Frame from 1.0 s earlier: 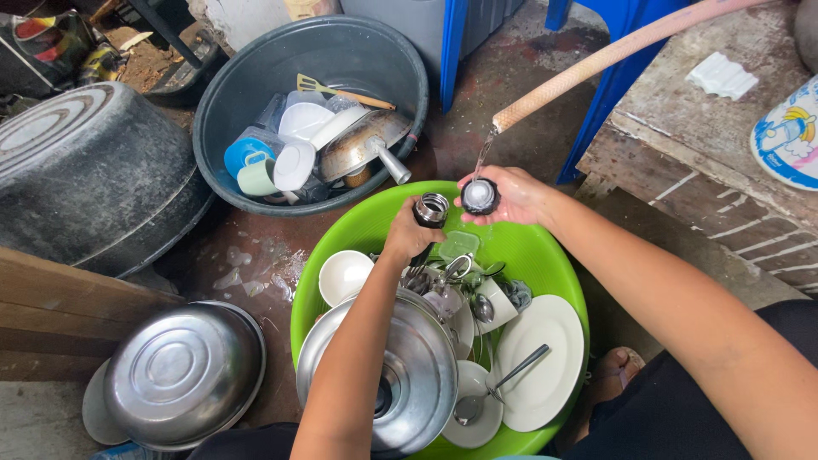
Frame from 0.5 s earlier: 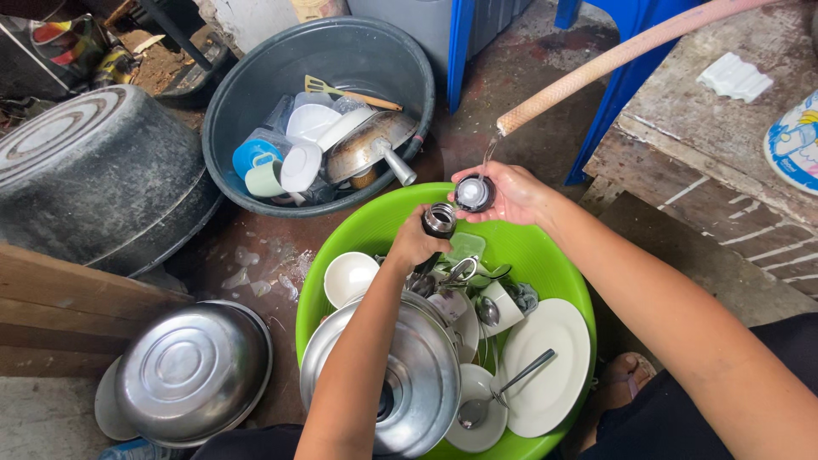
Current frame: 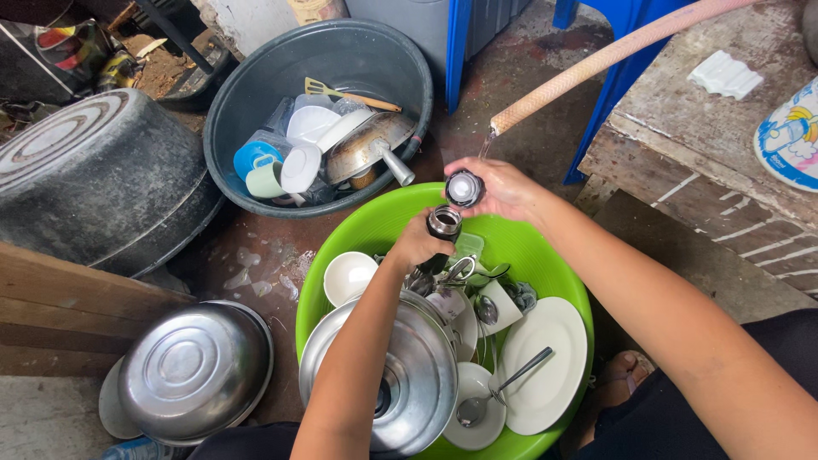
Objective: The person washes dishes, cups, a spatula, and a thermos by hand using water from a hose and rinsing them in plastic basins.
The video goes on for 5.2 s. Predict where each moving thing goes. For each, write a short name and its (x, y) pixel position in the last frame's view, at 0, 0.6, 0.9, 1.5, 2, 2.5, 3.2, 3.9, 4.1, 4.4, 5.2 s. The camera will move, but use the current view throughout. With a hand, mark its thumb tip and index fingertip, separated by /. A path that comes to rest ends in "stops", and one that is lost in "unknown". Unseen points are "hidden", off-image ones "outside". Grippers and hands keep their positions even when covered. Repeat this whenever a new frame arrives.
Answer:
black steel thermos bottle: (437, 244) (476, 217) (468, 241) (403, 224) (483, 222) (463, 211) (462, 218) (453, 229) (443, 239) (438, 220) (418, 238)
black thermos cap: (464, 188) (508, 171) (511, 182) (506, 172) (501, 163) (509, 163) (496, 159) (484, 189) (480, 198) (474, 199) hidden
left hand: (455, 250)/(446, 213) (496, 215)/(483, 177) (486, 234)/(480, 213) (438, 234)/(446, 195) (495, 188)/(491, 201) (484, 222)/(473, 175) (485, 216)/(471, 184) (476, 230)/(469, 196) (472, 233)/(472, 203) (465, 238)/(450, 194) (447, 238)/(445, 193)
right hand: (464, 160)/(445, 173) (502, 151)/(503, 147) (513, 155)/(510, 158) (458, 198)/(461, 188) (486, 158)/(482, 156) (505, 143)/(504, 138) (492, 169)/(491, 146) (500, 208)/(471, 182) (499, 217)/(468, 190) (469, 180)/(464, 177) (459, 192)/(464, 198)

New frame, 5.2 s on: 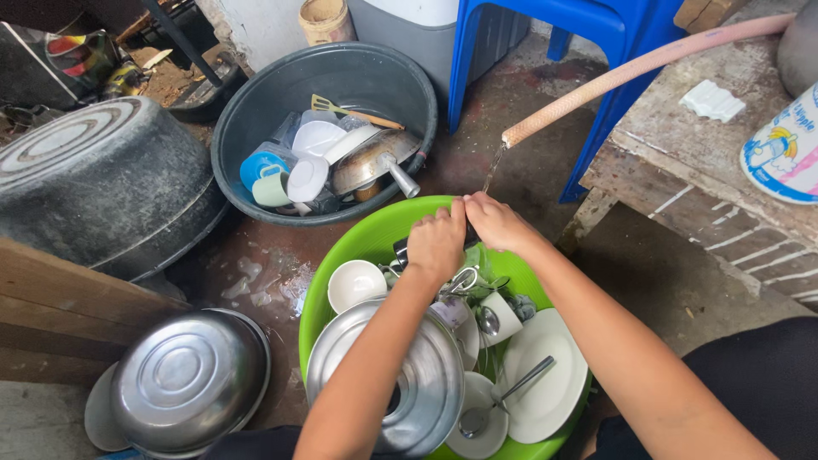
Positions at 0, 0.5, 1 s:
black steel thermos bottle: (426, 243) (482, 227) (483, 238)
left hand: (453, 243)/(453, 199) (451, 199)/(423, 149) (421, 213)/(427, 187)
right hand: (466, 198)/(469, 206) (499, 199)/(502, 207) (497, 211)/(507, 214)

